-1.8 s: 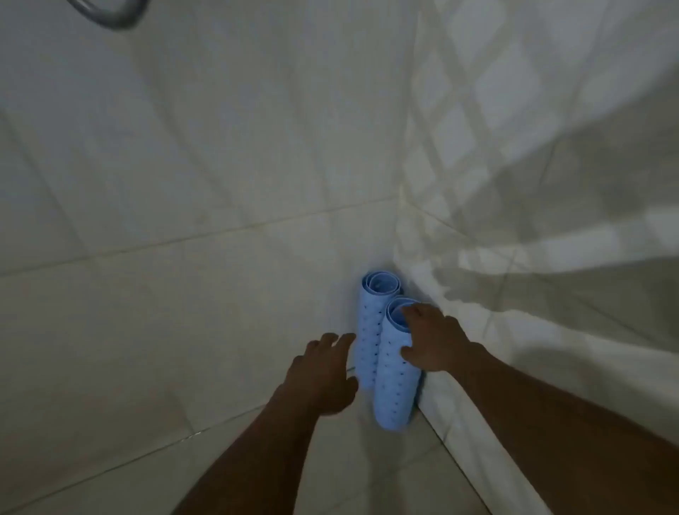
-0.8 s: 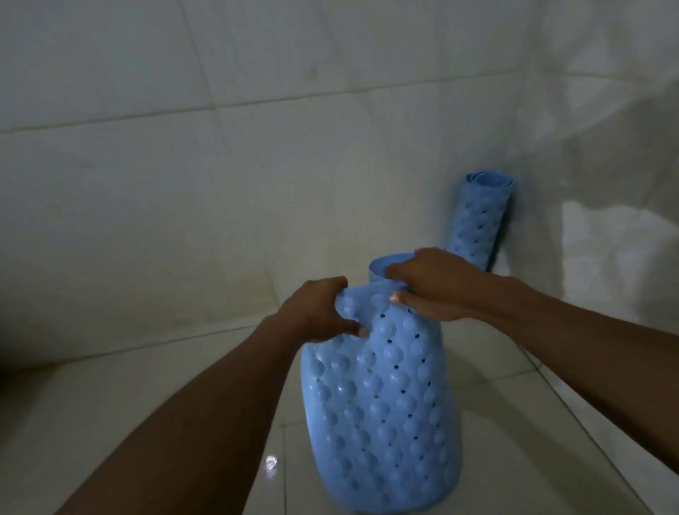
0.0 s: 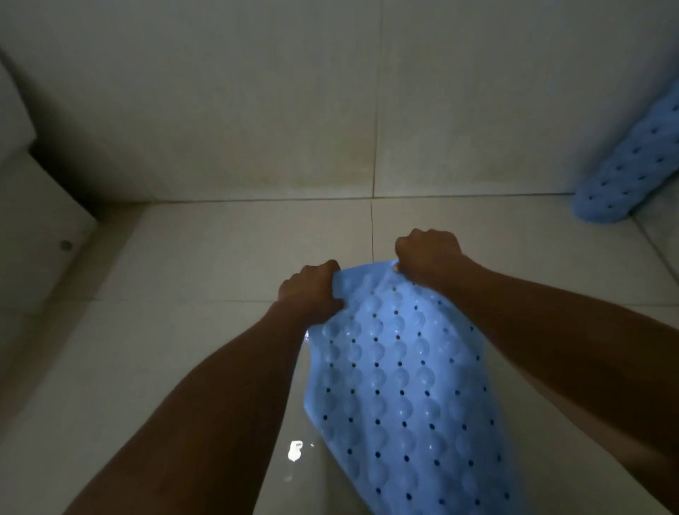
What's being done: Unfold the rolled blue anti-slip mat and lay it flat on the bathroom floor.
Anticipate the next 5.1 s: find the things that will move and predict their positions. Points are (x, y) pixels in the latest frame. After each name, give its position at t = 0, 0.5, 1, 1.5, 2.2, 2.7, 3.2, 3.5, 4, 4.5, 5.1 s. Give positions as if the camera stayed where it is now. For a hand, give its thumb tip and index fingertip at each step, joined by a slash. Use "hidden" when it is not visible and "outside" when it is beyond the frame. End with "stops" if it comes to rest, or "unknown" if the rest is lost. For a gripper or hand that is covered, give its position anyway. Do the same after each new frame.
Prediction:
blue anti-slip bath mat: (405, 393) (419, 395) (386, 394) (416, 385) (382, 382) (380, 381) (387, 378) (393, 379) (403, 378) (417, 380) (418, 381)
left hand: (343, 302)/(335, 278) (386, 359)/(371, 328) (362, 388)/(339, 353) (399, 401)/(372, 355) (379, 405)/(358, 358) (367, 404)/(342, 358) (368, 402)/(340, 358) (374, 405)/(343, 358) stops
right hand: (396, 260)/(403, 249) (439, 295)/(484, 291) (411, 359)/(455, 352) (445, 344)/(496, 320) (438, 356)/(478, 344) (461, 350)/(473, 350) (476, 354)/(484, 342) (485, 344)/(540, 319) (507, 336)/(568, 321) (533, 367)/(581, 352) (494, 388)/(536, 358)

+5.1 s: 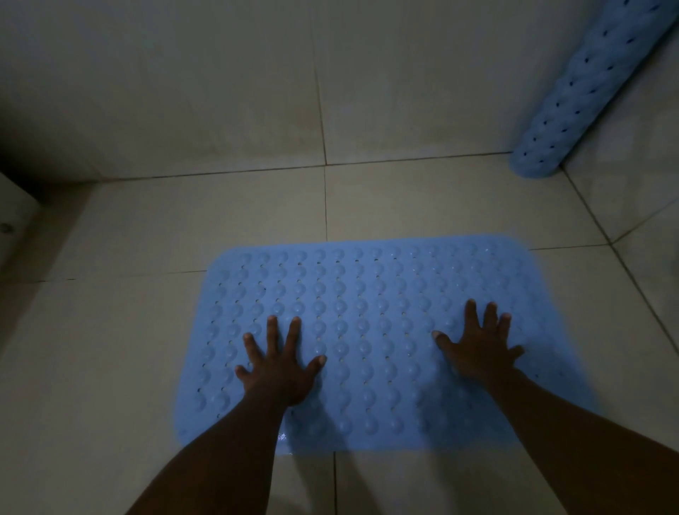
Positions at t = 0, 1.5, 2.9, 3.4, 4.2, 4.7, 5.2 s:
blue anti-slip bath mat: (378, 338) (373, 318) stops
left hand: (325, 356)/(294, 318) (410, 288)/(391, 255) (411, 262)/(393, 233) (412, 264)/(394, 233) (298, 273)/(285, 243) (273, 279)/(257, 253) (273, 280)/(257, 253)
right hand: (435, 330)/(474, 301) (455, 278)/(471, 255) (433, 252)/(447, 230) (429, 255)/(444, 233) (347, 263)/(359, 243) (289, 276)/(302, 248) (284, 283)/(301, 253)

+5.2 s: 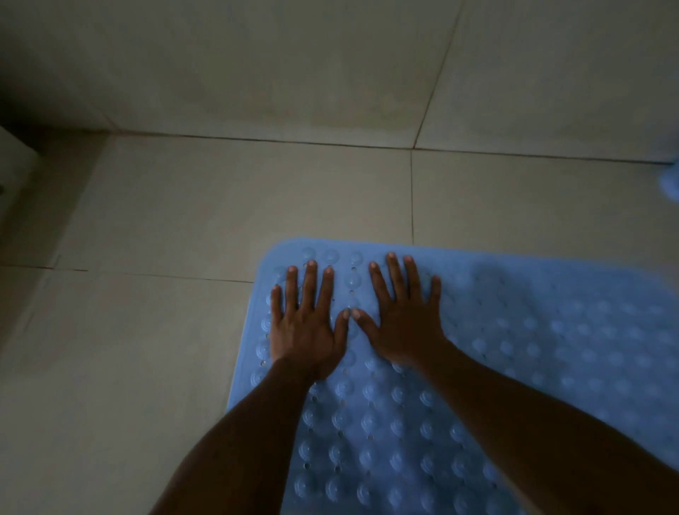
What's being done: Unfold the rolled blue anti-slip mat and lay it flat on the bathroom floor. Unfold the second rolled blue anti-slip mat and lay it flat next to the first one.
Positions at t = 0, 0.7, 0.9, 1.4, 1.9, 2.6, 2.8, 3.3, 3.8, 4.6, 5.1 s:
blue anti-slip bath mat: (671, 181) (671, 181) (671, 181) (671, 181) (671, 181) (671, 181) (671, 181) (671, 181) (671, 181) (671, 181) outside
left hand: (344, 309)/(323, 268) (558, 425)/(535, 366) (565, 434)/(544, 378) (551, 429)/(543, 376) (470, 441)/(447, 377) (344, 399)/(324, 352) (341, 403)/(323, 354) (339, 409)/(326, 357) (354, 402)/(334, 351) outside outside
right hand: (356, 313)/(376, 270) (605, 421)/(616, 381) (600, 430)/(618, 390) (602, 427)/(612, 386) (554, 421)/(557, 382) (377, 387)/(390, 347) (379, 386)/(392, 345) (379, 386)/(391, 344) (396, 399)/(402, 359) outside outside

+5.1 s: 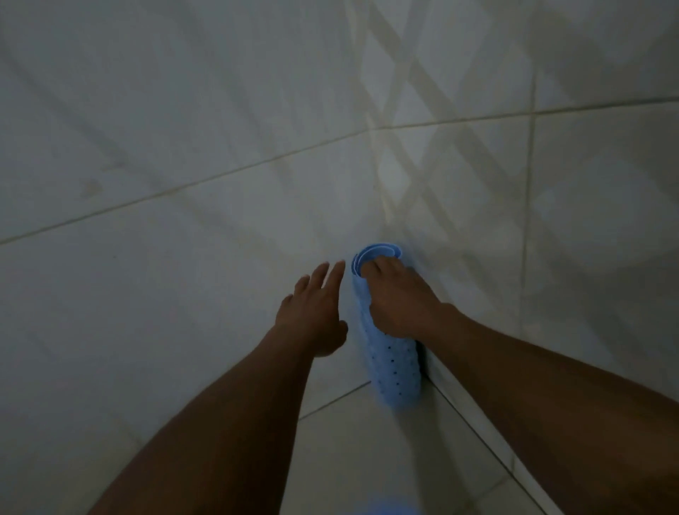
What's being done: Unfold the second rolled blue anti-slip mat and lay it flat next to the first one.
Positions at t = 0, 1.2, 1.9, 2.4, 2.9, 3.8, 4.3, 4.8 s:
blue anti-slip bath mat: (388, 334) outside outside outside outside outside outside outside
left hand: (345, 323)/(338, 257) outside outside outside unknown
right hand: (372, 303)/(366, 273) outside outside outside unknown

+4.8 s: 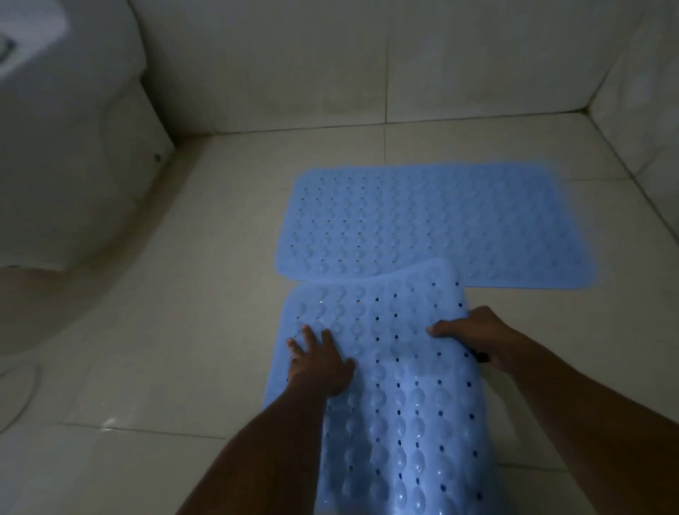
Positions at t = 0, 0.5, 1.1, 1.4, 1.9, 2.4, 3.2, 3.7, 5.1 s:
blue anti-slip bath mat: (387, 393) (402, 401) (414, 401) (419, 403) (429, 403) (428, 399) (433, 400) (435, 392) (442, 397)
left hand: (354, 358)/(323, 327) (389, 377)/(362, 328) (395, 379)/(367, 329) (397, 372)/(364, 330) (425, 386)/(396, 328) (425, 379)/(396, 324) (423, 378)/(391, 325) (413, 370)/(384, 322) (396, 370)/(372, 322)
right hand: (419, 333)/(448, 326) (455, 298)/(464, 324) (485, 308)/(500, 328) (497, 315)/(517, 330) (518, 319)/(567, 325) (540, 316)/(609, 313) (562, 351)/(637, 344) (588, 356)/(664, 345) (486, 358)/(516, 331)

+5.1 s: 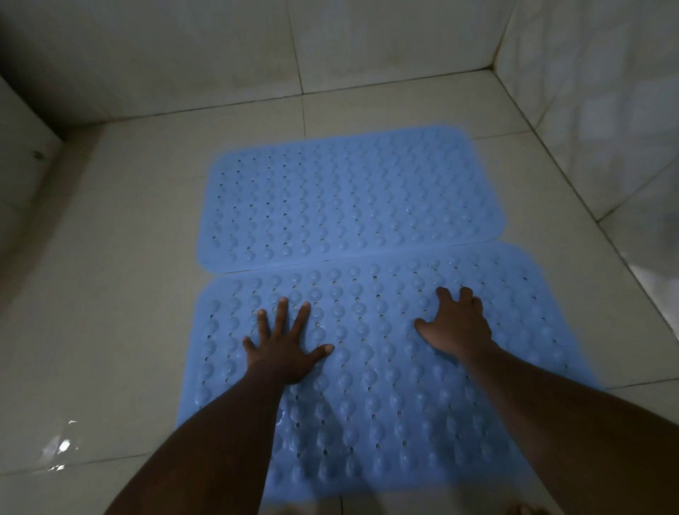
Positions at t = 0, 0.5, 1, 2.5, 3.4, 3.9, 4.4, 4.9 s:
left hand: (332, 346)/(306, 303) (329, 344)/(302, 306) (325, 346)/(299, 306) (435, 285)/(422, 254) (347, 306)/(333, 273) (260, 297)/(244, 274) (264, 302)/(242, 277) (267, 301)/(244, 278)
right hand: (415, 319)/(441, 288) (426, 321)/(440, 289) (415, 322)/(431, 294) (450, 260)/(469, 240) (387, 277)/(405, 259) (304, 281)/(311, 256) stops

